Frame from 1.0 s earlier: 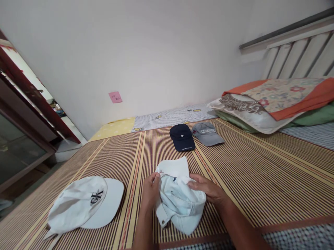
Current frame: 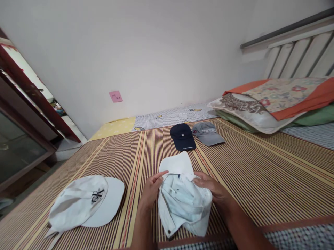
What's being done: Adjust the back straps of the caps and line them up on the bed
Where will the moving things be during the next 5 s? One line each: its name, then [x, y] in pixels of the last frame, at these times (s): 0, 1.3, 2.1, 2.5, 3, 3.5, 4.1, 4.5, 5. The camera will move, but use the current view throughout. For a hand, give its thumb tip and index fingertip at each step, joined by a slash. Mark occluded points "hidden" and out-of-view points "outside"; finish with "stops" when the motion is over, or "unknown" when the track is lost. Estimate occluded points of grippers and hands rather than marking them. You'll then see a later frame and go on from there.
white cap with a long back strap: [183, 196] [182, 197] [184, 188] [183, 185] [185, 190] [181, 192] [181, 196] [186, 206] [188, 210]
left hand: [164, 176]/[168, 172] [169, 180]/[170, 173] [168, 176]/[169, 167] [168, 177]/[169, 168] [170, 177]/[171, 168] [169, 180]/[168, 169] [167, 181]/[168, 176] [173, 178]/[177, 180] [175, 180]/[178, 183]
right hand: [194, 180]/[184, 176] [179, 186]/[170, 183] [177, 190]/[175, 194] [174, 197]/[174, 201] [178, 181]/[175, 178] [189, 178]/[184, 171] [194, 184]/[188, 174] [185, 182]/[183, 177] [188, 179]/[185, 181]

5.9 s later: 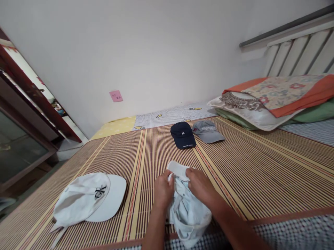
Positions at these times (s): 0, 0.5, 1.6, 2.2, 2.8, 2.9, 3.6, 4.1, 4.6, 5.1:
white cap with a long back strap: [187, 203] [186, 203] [172, 189] [175, 191] [178, 188] [178, 187] [178, 186] [177, 184] stops
left hand: [172, 175]/[175, 177] [173, 176]/[176, 179] [156, 175]/[157, 172] [161, 176]/[162, 174] [161, 174]/[164, 171] [160, 174]/[164, 170] [159, 173]/[162, 168] [158, 173]/[160, 168] [158, 172]/[161, 167] [160, 173]/[163, 167]
right hand: [193, 179]/[187, 179] [187, 179]/[185, 179] [183, 177]/[178, 169] [185, 177]/[181, 176] [189, 173]/[187, 172] [189, 173]/[188, 171] [187, 179]/[186, 179] [185, 175]/[185, 177] [188, 172]/[185, 176] [184, 167]/[183, 175]

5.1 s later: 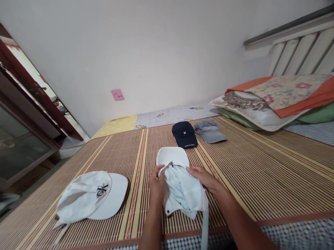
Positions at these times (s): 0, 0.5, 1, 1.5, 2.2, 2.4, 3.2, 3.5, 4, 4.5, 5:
white cap with a long back strap: [180, 183] [181, 184] [181, 186] [183, 192] [187, 182] [182, 182] stops
left hand: [161, 172]/[165, 166] [161, 172]/[161, 169] [160, 177]/[159, 169] [165, 173]/[161, 172] [168, 182]/[169, 182] [163, 178]/[166, 178] [163, 181]/[162, 179] [163, 176]/[161, 177] [163, 171]/[161, 175] [158, 170]/[158, 174] [161, 169]/[162, 168]
right hand: [186, 167]/[185, 174] [185, 173]/[183, 171] [187, 174]/[185, 174] [183, 171]/[183, 170] [195, 164]/[194, 161] [190, 168]/[189, 164] [193, 171]/[189, 168] [193, 175]/[190, 171] [192, 165]/[192, 163] [192, 165]/[193, 166] [194, 171]/[202, 178]

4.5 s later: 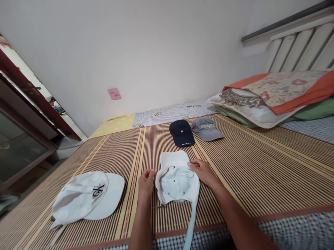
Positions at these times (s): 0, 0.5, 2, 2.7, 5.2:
left hand: [154, 169]/[155, 173] [156, 169]/[158, 168] [186, 175]/[184, 181] [184, 173]/[184, 181] [191, 175]/[183, 171]
right hand: [188, 163]/[189, 165] [190, 170]/[198, 176] [186, 172]/[191, 176] [187, 178]/[190, 178] unknown

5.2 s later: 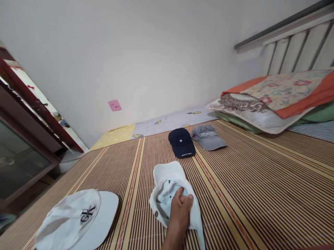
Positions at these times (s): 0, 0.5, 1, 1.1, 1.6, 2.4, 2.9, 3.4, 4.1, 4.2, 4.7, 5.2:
left hand: [192, 193]/[184, 186] [190, 193]/[181, 188] [190, 193]/[184, 186] [185, 196]/[182, 187] [179, 201]/[178, 189] [166, 188]/[169, 179] [174, 199]/[176, 184] [171, 199]/[176, 193] [170, 198]/[175, 198] [171, 202]/[174, 199] [155, 202]/[162, 191] [148, 198]/[155, 193]

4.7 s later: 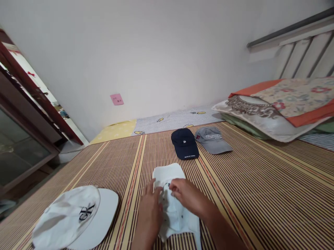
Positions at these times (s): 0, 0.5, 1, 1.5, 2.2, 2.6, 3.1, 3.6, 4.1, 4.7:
white cap with a long back strap: [174, 200] [172, 199] [172, 198] [172, 196] [173, 194] [172, 192] [176, 195] stops
left hand: [156, 204]/[163, 193] [149, 198]/[156, 193] [149, 198]/[156, 192] [151, 197]/[158, 193] [175, 201]/[178, 198] [163, 198]/[168, 195] [166, 200]/[172, 191] [158, 199]/[163, 200] [157, 197]/[162, 197] [151, 218]/[163, 210]
right hand: [175, 195]/[172, 192] [176, 198]/[175, 201] [172, 215]/[171, 205] [173, 195]/[170, 193] [187, 184]/[187, 183] [190, 184]/[191, 187] [190, 184]/[188, 181] [176, 204]/[171, 200] [170, 204]/[165, 207] [190, 182]/[193, 186]

